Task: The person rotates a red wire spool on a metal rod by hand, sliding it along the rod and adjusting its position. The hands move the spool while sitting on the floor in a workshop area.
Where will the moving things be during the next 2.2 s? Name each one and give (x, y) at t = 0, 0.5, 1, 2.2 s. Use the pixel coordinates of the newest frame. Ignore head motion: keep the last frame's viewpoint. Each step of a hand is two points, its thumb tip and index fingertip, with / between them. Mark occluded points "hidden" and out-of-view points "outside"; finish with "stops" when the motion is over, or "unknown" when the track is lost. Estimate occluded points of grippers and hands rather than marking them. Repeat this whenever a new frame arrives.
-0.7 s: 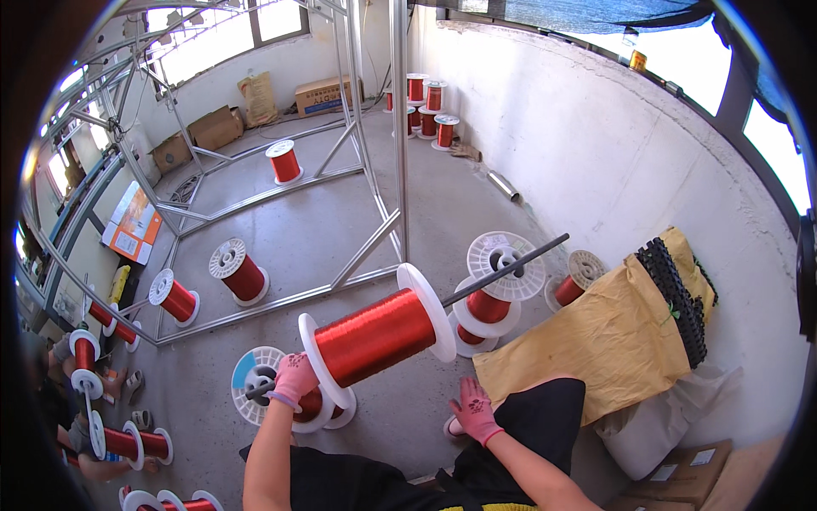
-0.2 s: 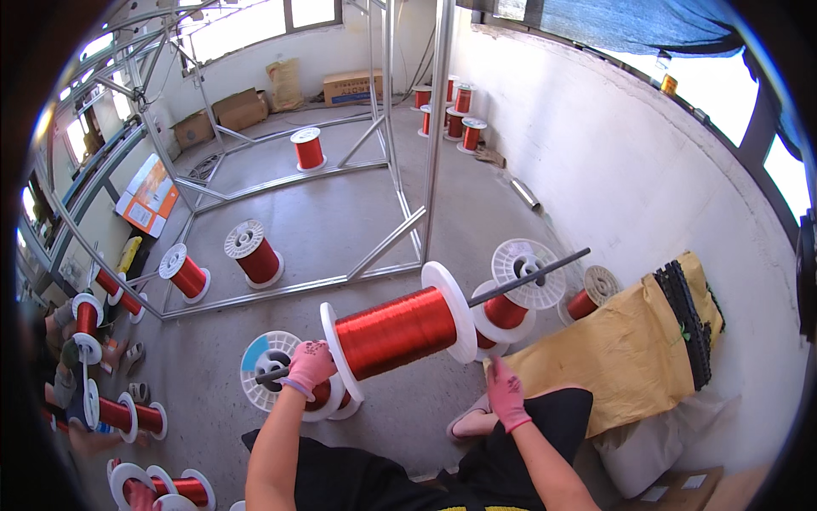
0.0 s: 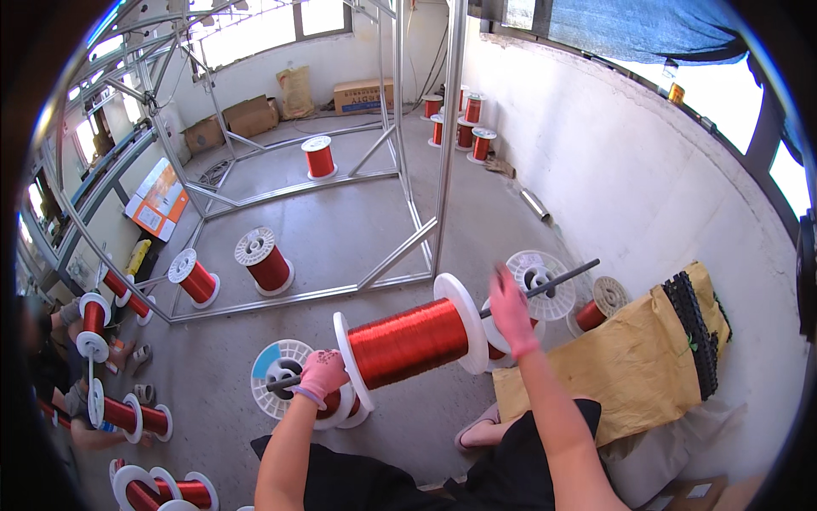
right hand: (489, 286)/(494, 276) (483, 411)/(493, 393) (479, 404)/(492, 387) (488, 403)/(496, 387)

